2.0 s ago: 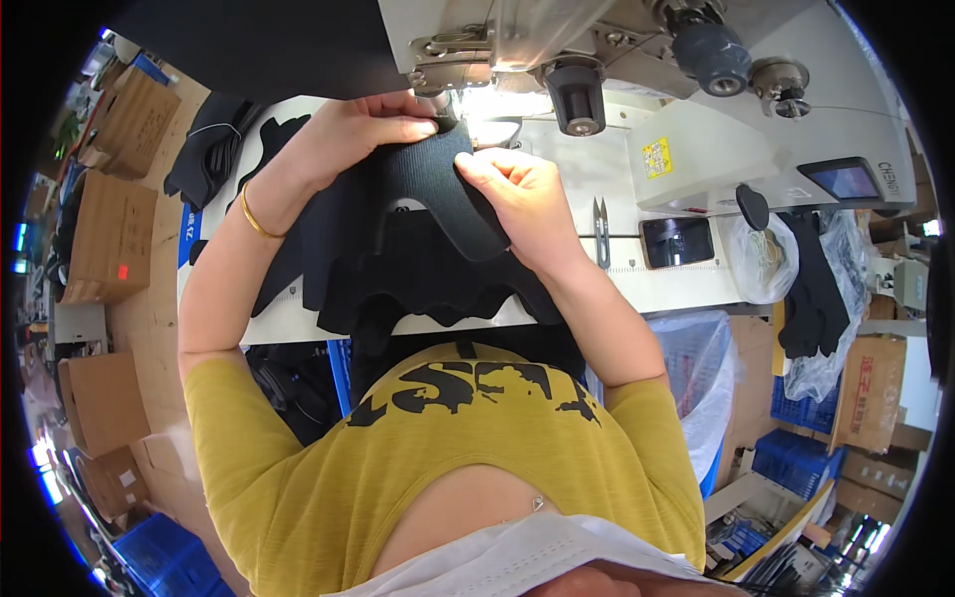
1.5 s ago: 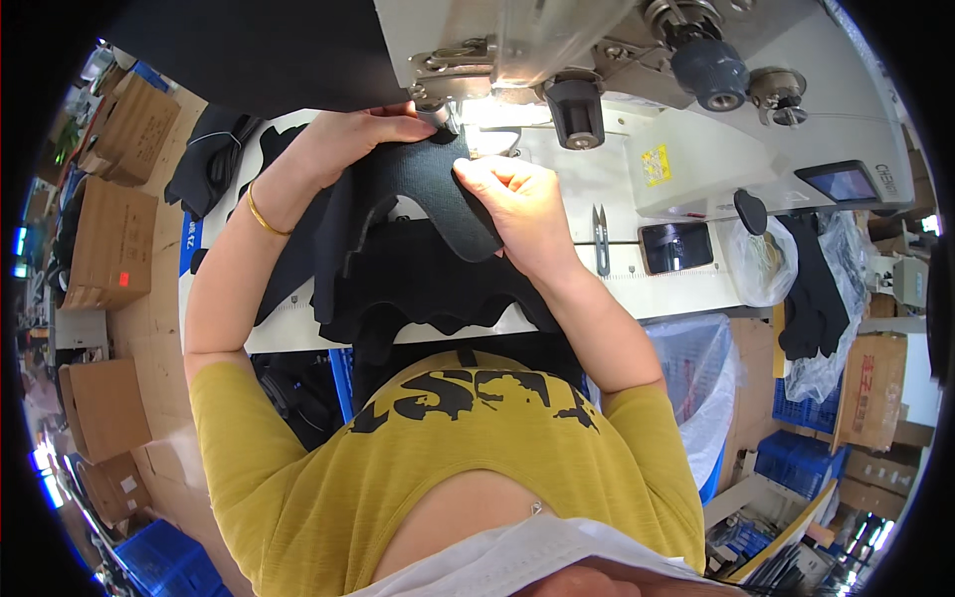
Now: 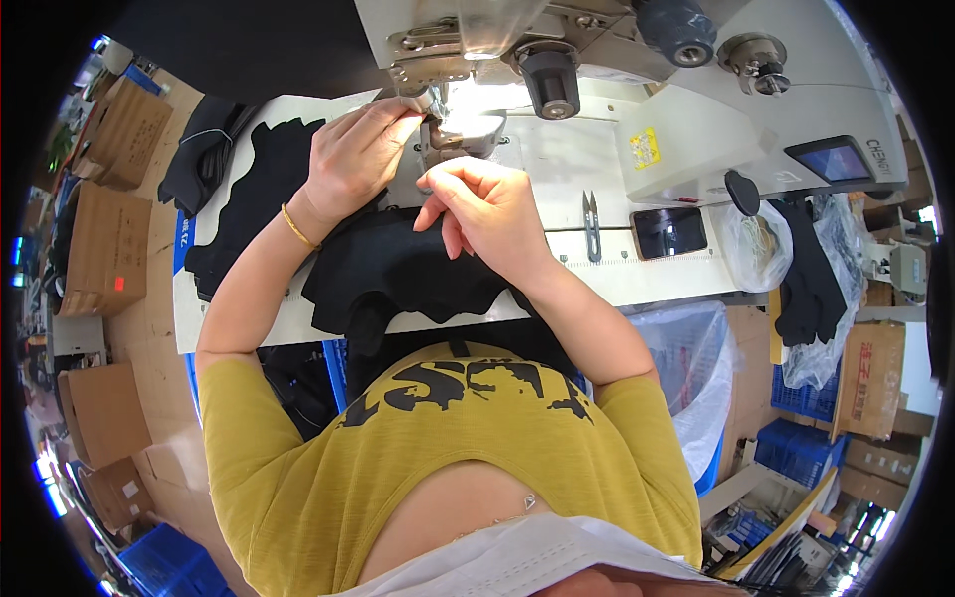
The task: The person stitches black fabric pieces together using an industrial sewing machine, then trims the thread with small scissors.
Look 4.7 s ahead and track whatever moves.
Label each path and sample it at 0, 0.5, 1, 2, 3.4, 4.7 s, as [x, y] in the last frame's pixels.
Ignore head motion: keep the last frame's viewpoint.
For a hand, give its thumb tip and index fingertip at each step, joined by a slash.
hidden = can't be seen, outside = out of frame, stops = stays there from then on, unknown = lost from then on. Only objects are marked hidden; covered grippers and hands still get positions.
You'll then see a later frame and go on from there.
black fabric piece: [358, 149] [323, 199] [397, 222] [403, 213] [333, 188] [248, 173]
black fabric piece: [418, 257] [418, 257] [418, 257] [418, 257] [418, 257] [433, 244]
left hand: [404, 125]/[414, 113] [329, 132]/[321, 100] [394, 149]/[390, 149] [406, 142]/[397, 128] [374, 140]/[405, 105] [450, 227]/[454, 199]
right hand: [437, 179]/[423, 197] [399, 263]/[383, 240] [446, 221]/[438, 222] [458, 211]/[440, 218] [447, 182]/[431, 196] [492, 242]/[503, 229]

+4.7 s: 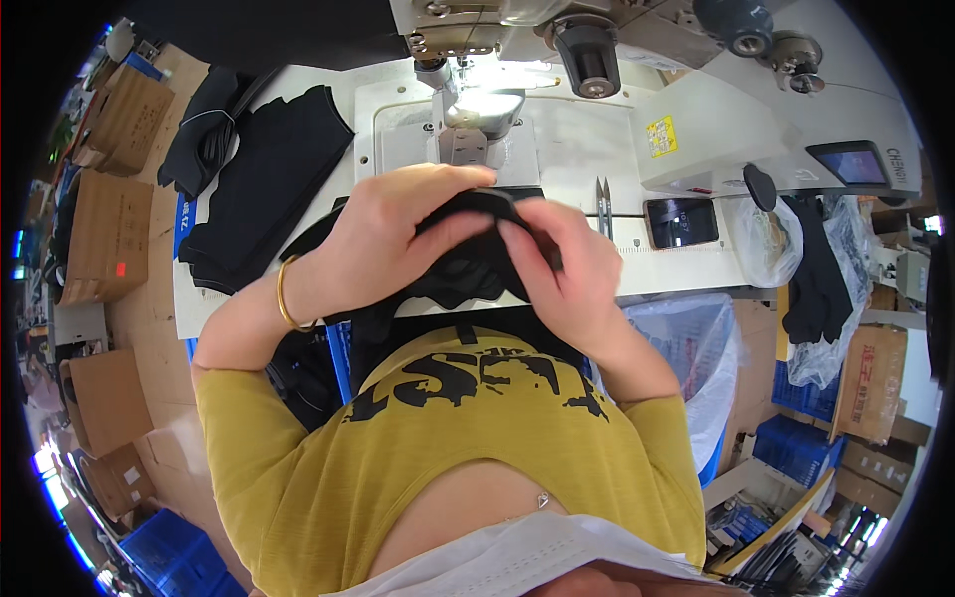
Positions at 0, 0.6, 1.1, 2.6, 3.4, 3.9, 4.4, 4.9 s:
black fabric piece: [448, 227] [387, 147] [417, 142] [360, 106] [404, 199] [402, 195] [408, 162] [362, 103]
left hand: [463, 210]/[468, 181] [434, 98]/[438, 89] [422, 206]/[440, 183] [353, 121]/[351, 97] [438, 98]/[439, 99] [434, 98]/[441, 93] [419, 233]/[452, 198] [394, 155]/[433, 119]
right hand: [507, 226]/[518, 213] [461, 158]/[445, 178] [476, 200]/[463, 231] [417, 227]/[407, 210] [433, 155]/[418, 152] [431, 148]/[418, 150] [478, 190]/[467, 217] [458, 137]/[442, 163]

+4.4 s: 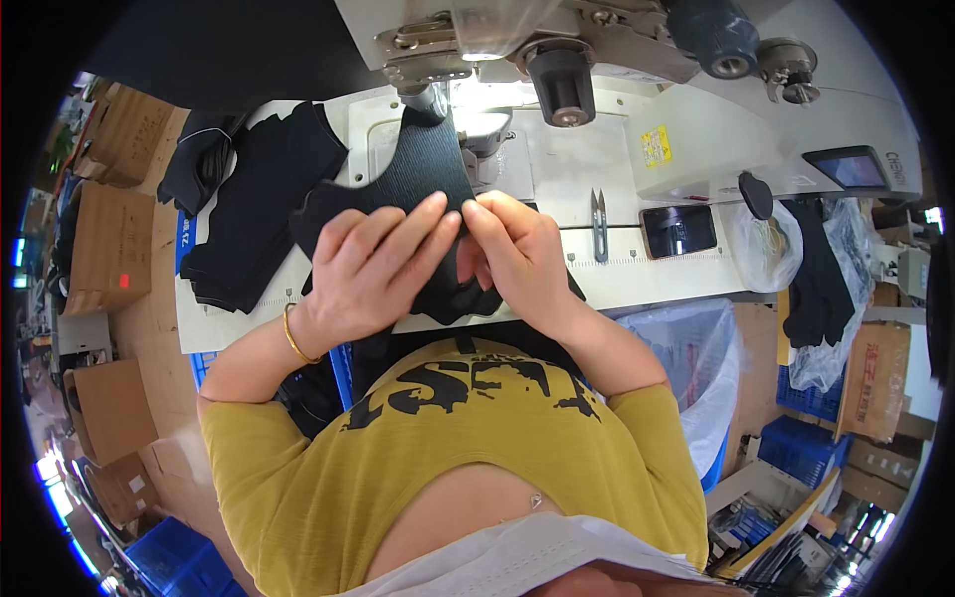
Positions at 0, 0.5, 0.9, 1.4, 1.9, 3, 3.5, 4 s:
black fabric piece: [395, 187] [348, 128] [327, 153] [368, 130] [253, 200] stops
black fabric piece: [422, 251] [422, 251] [422, 251] [422, 251] [450, 249] [427, 167] [393, 130] [383, 124]
left hand: [412, 251]/[443, 217] [386, 173]/[423, 137] [384, 143]/[418, 110] [391, 177]/[363, 88] [410, 225]/[424, 165] [410, 171]/[410, 154] [406, 176]/[427, 156] [410, 139]/[425, 119]
right hand: [469, 208]/[459, 234] [448, 155]/[434, 181] [442, 176]/[431, 195] [514, 248]/[538, 223] [492, 235]/[501, 210] [464, 220]/[456, 248] [443, 160]/[432, 189] [451, 175]/[434, 191]

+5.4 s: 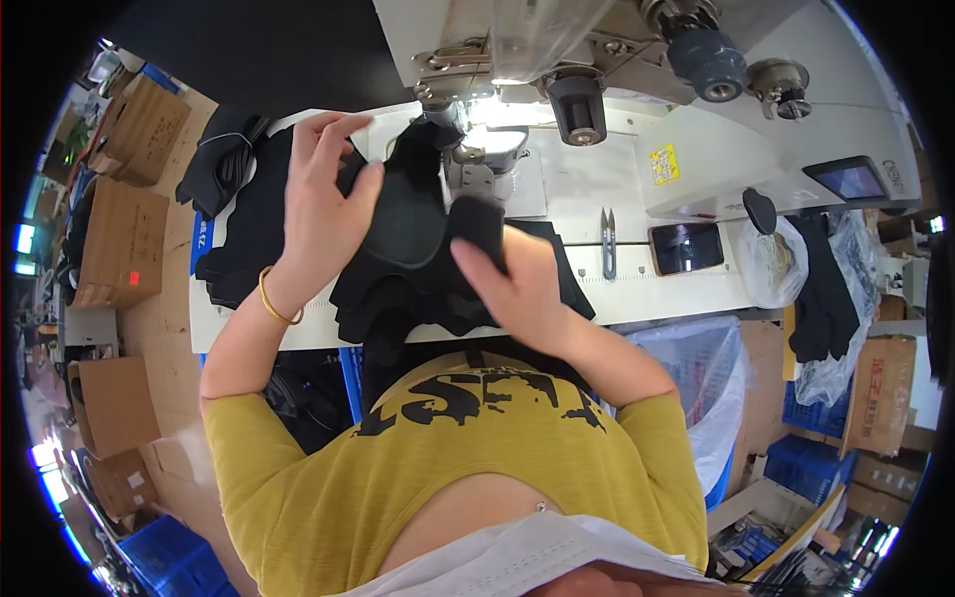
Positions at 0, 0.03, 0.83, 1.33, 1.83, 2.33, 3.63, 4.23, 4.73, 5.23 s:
black fabric piece: [410, 224] [416, 230] [422, 224] [432, 180] [379, 141] [355, 165] [267, 206] stops
black fabric piece: [429, 272] [429, 272] [429, 272] [429, 272] [429, 272] [429, 272] [416, 226] [403, 180] [442, 166] [382, 139]
left hand: [394, 182]/[392, 153] [395, 171]/[391, 152] [441, 132]/[442, 122] [433, 251]/[456, 221] [406, 188]/[441, 158] [411, 151]/[436, 125] [447, 175]/[439, 176] [447, 133]/[448, 127] [417, 183]/[421, 176] [441, 199]/[450, 174]
right hand: [451, 271]/[446, 261] [450, 248]/[446, 247] [436, 170]/[422, 179] [474, 212]/[473, 251] [464, 170]/[455, 204] [467, 192]/[456, 213] [469, 217]/[485, 174] [465, 180]/[457, 189] [479, 222]/[469, 243] [469, 174]/[452, 192]

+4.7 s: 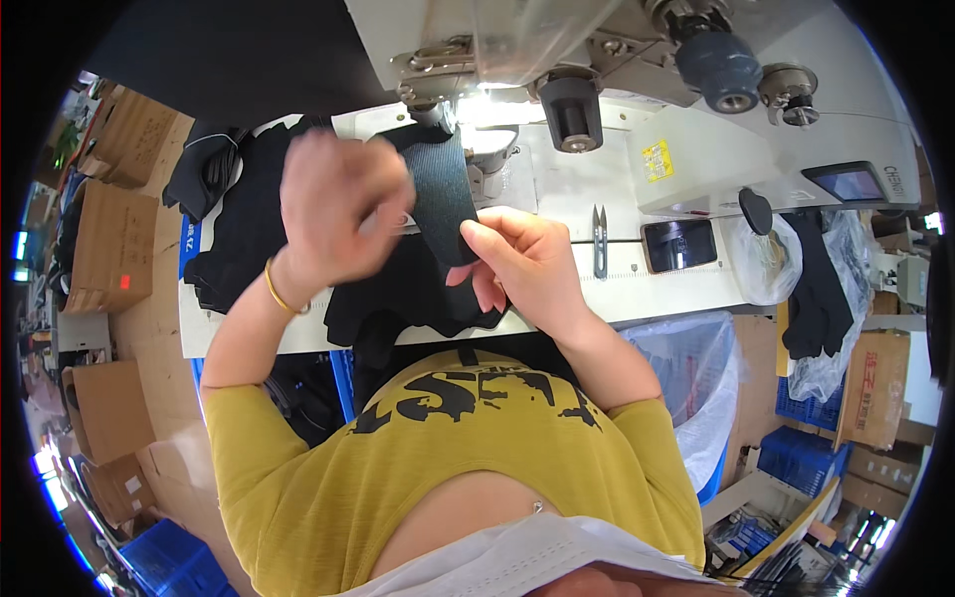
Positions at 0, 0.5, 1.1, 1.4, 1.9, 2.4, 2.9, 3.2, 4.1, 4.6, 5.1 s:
black fabric piece: [425, 172] [362, 144] [347, 138] [339, 173] [390, 235] [402, 231] [407, 228] [422, 220] [353, 169] [337, 189] [355, 159]
left hand: [400, 187]/[404, 179] [427, 202]/[435, 177] [408, 138]/[421, 124] [350, 130]/[341, 109] [370, 166]/[365, 125] [429, 136]/[430, 116] [429, 136]/[428, 120] [406, 205]/[406, 158] [393, 165]/[422, 130] [392, 157]/[406, 106] [386, 183]/[357, 93]
right hand: [465, 226]/[456, 248] [455, 175]/[438, 194] [443, 195]/[427, 207] [432, 222]/[420, 221] [439, 270]/[437, 259] [435, 185]/[435, 194] [438, 185]/[435, 195] [462, 205]/[452, 220] [452, 173]/[433, 192] [480, 206]/[472, 214] [526, 269]/[546, 241]

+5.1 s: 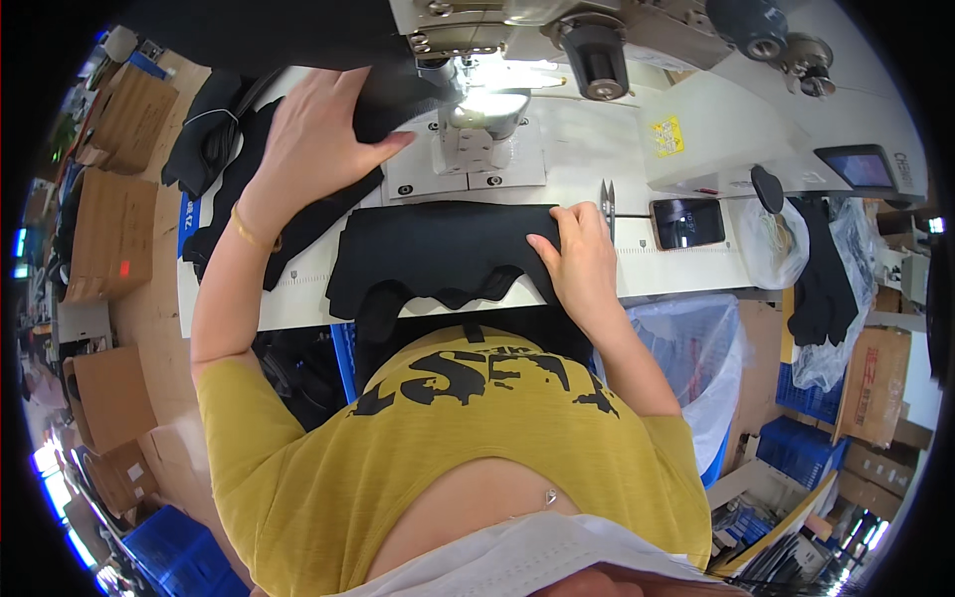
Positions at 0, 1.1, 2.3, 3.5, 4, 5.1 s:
black fabric piece: [366, 119] [253, 158] stops
black fabric piece: [440, 246] [394, 155] [343, 109] [426, 215] [415, 206] [367, 107]
left hand: [395, 149]/[368, 60] [444, 108]/[450, 86] [419, 131]/[440, 105] [429, 119]/[422, 121] [438, 99]/[437, 99] [398, 154]/[440, 123]
right hand: [534, 242]/[556, 214] [468, 147]/[457, 149] [468, 148]/[450, 163] [453, 184]/[446, 179] [443, 149]/[422, 141] [464, 137]/[453, 162]

